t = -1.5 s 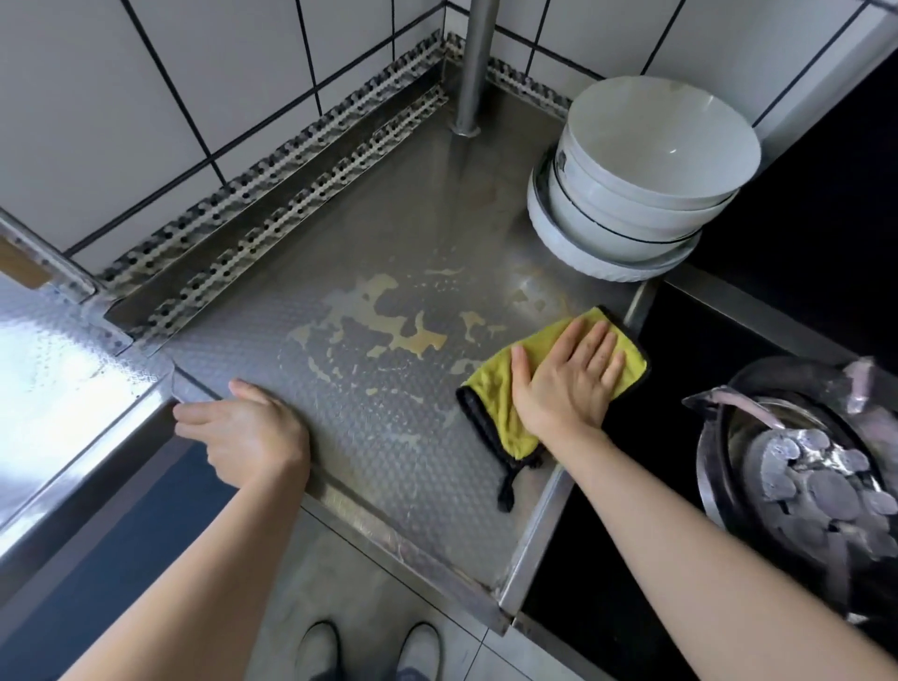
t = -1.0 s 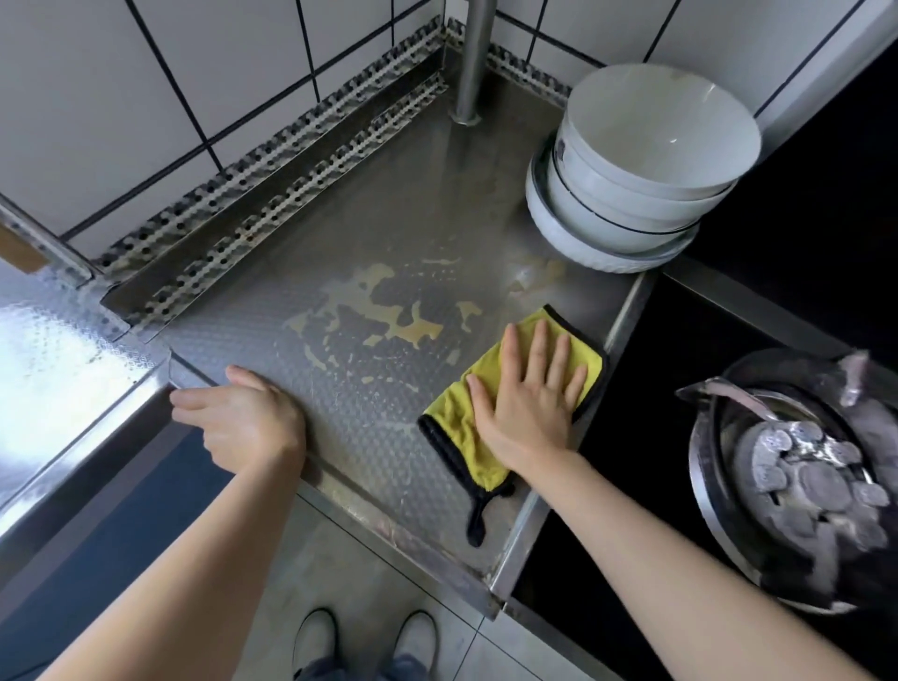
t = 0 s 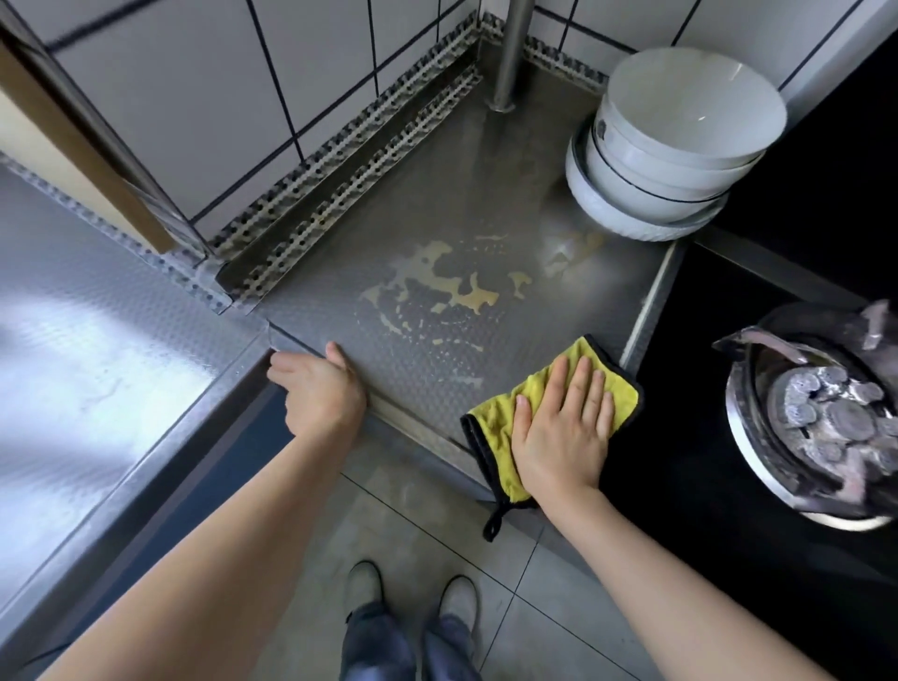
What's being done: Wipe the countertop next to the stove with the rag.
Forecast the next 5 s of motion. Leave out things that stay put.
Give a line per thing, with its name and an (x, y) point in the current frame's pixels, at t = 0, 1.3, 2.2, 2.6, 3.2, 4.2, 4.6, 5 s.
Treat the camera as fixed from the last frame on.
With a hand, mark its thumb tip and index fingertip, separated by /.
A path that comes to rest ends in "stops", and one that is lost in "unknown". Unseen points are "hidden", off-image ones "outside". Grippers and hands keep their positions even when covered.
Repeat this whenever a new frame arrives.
yellow rag with black trim: (544, 418) (286, 303) (419, 294) (387, 259) (435, 183) (530, 167) (538, 167) (466, 226)
left hand: (327, 341)/(291, 362) (231, 350)/(190, 324) (278, 297)/(198, 315) (279, 294)/(202, 321) (277, 293)/(198, 318) (278, 294)/(203, 310) stops
right hand: (524, 397)/(571, 361) (259, 340)/(252, 310) (402, 313)/(385, 270) (358, 300)/(343, 266) (403, 196)/(390, 166) (490, 167)/(535, 150) (515, 168)/(530, 151) (438, 242)/(437, 213)

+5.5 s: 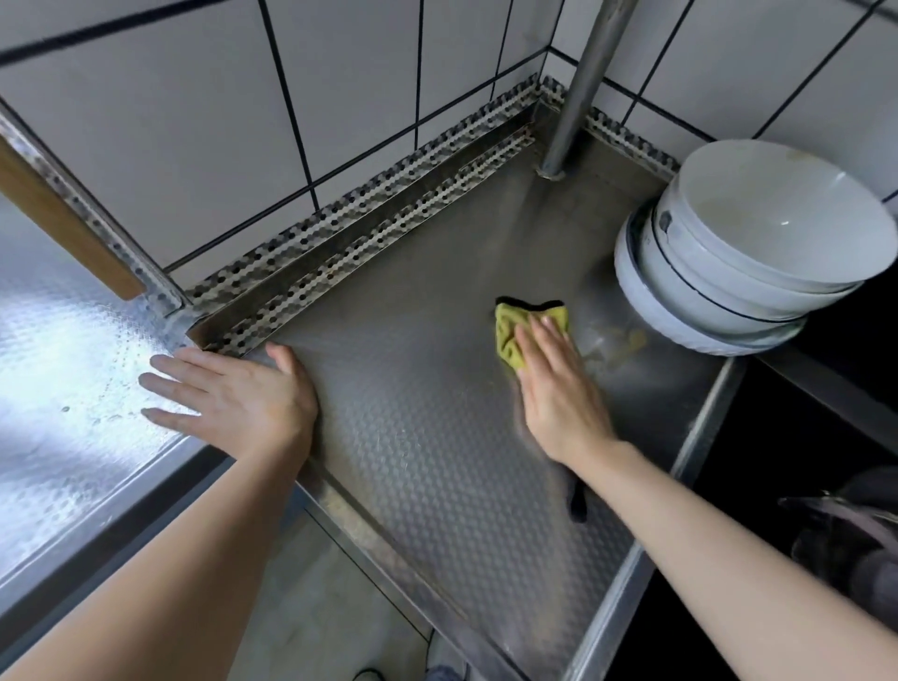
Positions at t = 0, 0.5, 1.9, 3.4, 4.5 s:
yellow rag with black trim: (533, 344) (597, 324) (637, 356) (561, 452) (301, 412)
left hand: (266, 355)/(177, 368) (264, 355)/(173, 366) (262, 355)/(169, 361) (237, 395)/(197, 370) (173, 441)/(161, 383)
right hand: (525, 369)/(524, 328) (575, 338)/(610, 307) (611, 362)/(621, 330) (510, 467)/(530, 424) (266, 453)/(274, 393)

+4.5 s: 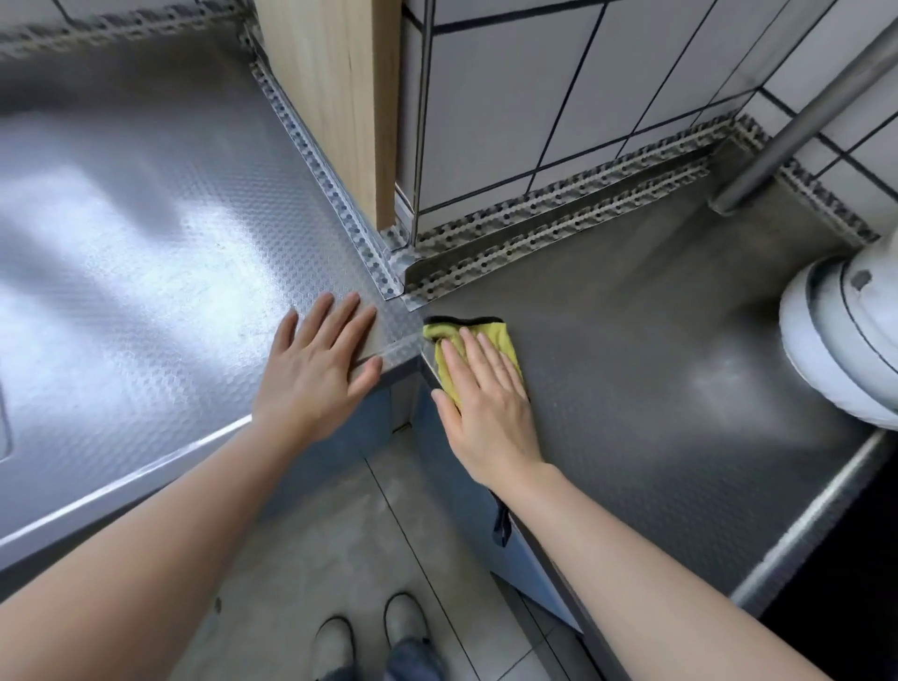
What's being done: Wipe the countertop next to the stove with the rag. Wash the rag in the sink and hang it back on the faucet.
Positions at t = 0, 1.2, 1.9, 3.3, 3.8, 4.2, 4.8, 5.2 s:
yellow rag with black trim: (474, 362) (421, 334) (206, 373) outside outside outside outside outside
left hand: (374, 355)/(365, 305) (278, 397)/(255, 351) (128, 449)/(114, 400) outside outside outside outside outside
right hand: (441, 388)/(453, 339) (421, 359)/(392, 321) (215, 402)/(167, 377) outside outside outside outside outside

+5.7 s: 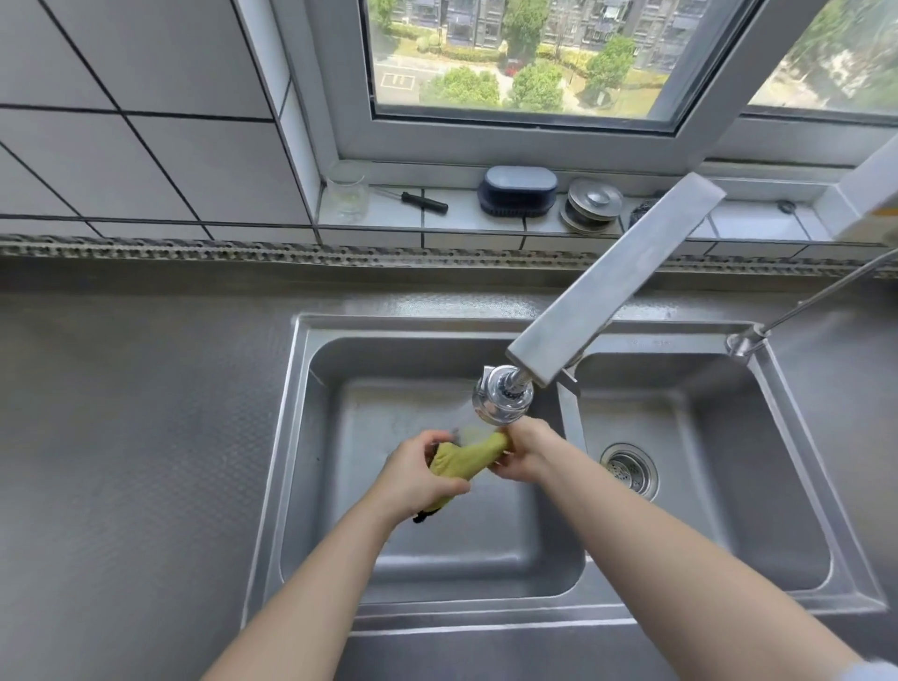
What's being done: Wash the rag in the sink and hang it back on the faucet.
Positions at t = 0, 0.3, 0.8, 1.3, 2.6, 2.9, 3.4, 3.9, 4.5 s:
yellow rag with black trim: (463, 459) (446, 437) (454, 454) (473, 454) (477, 456) (451, 460) (463, 464) (447, 452) (475, 451)
left hand: (469, 488)/(458, 450) (417, 452)/(416, 440) (431, 431)/(435, 439) (462, 418)/(471, 425) (483, 407)/(504, 422) (426, 453)/(422, 445) (468, 426)/(476, 433) (427, 452)/(423, 452) (490, 415)/(504, 437)
right hand: (487, 436)/(487, 427) (493, 412)/(474, 415) (464, 430)/(451, 433) (494, 432)/(490, 432) (506, 412)/(502, 431) (498, 455)/(493, 439) (463, 436)/(469, 452) (472, 450)/(464, 439) (489, 417)/(492, 414)

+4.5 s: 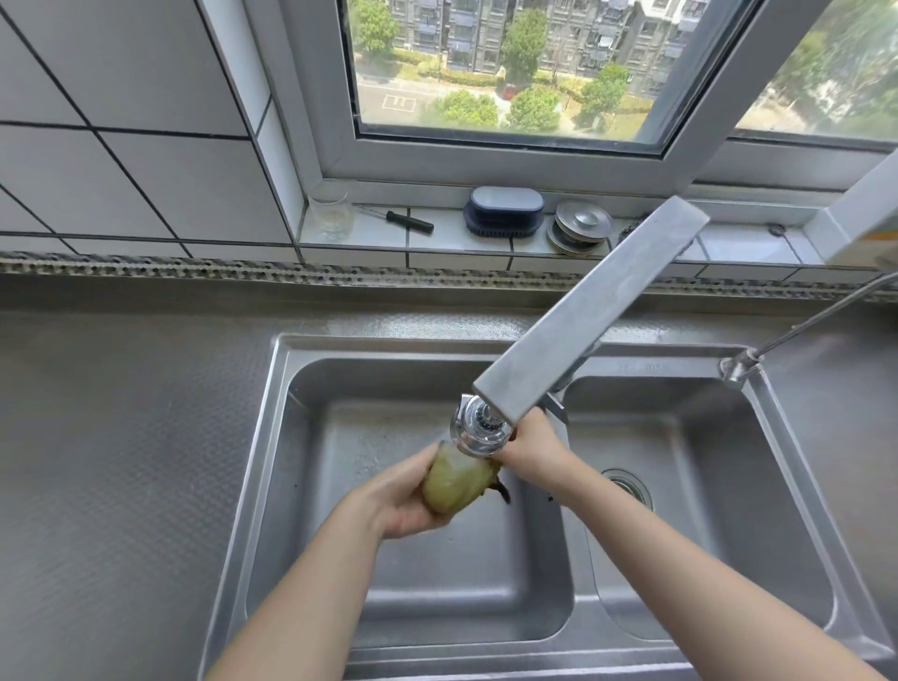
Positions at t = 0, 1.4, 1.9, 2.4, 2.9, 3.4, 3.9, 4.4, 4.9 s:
yellow rag with black trim: (457, 482) (458, 502) (470, 500) (472, 509) (473, 548) (471, 560) (483, 566) (518, 552) (590, 500)
left hand: (473, 443)/(488, 467) (453, 462)/(506, 540) (474, 537)/(469, 537) (430, 514)/(436, 506) (475, 569)/(444, 526) (422, 529)/(427, 538) (340, 499)/(399, 521) (443, 542)/(384, 452) (496, 585)/(478, 545)
right hand: (472, 446)/(475, 443) (472, 515)/(453, 462) (493, 491)/(482, 484) (482, 538)/(490, 542) (478, 553)/(471, 523) (502, 524)/(511, 543) (541, 509)/(540, 514) (586, 488)/(589, 515) (631, 420)/(608, 419)

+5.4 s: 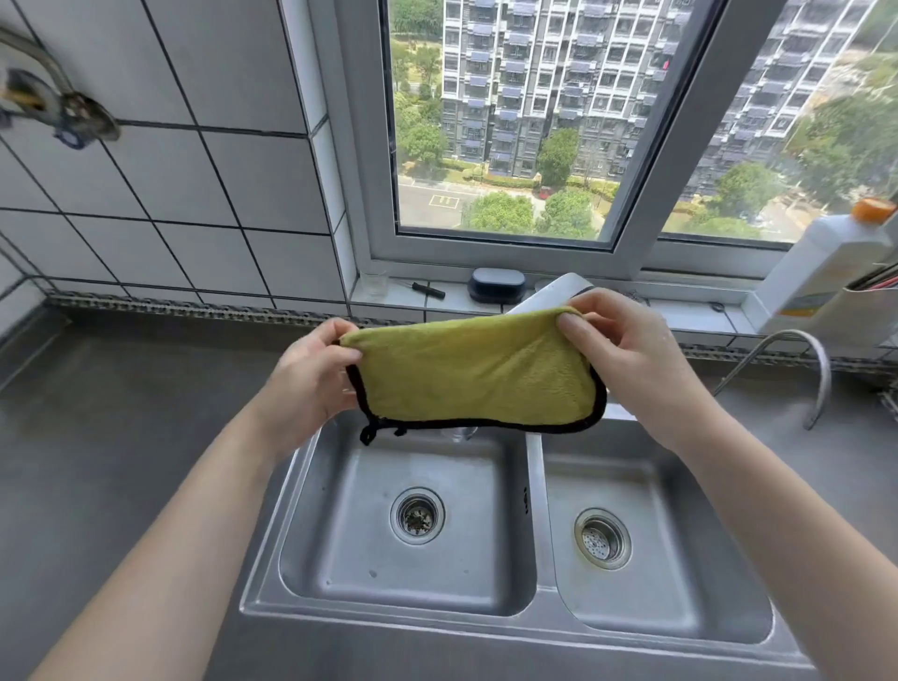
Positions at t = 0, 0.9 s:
yellow rag with black trim: (474, 372) (502, 332)
left hand: (358, 359)/(355, 351) (483, 282)/(480, 276)
right hand: (557, 315)/(553, 327) (544, 340)/(531, 346)

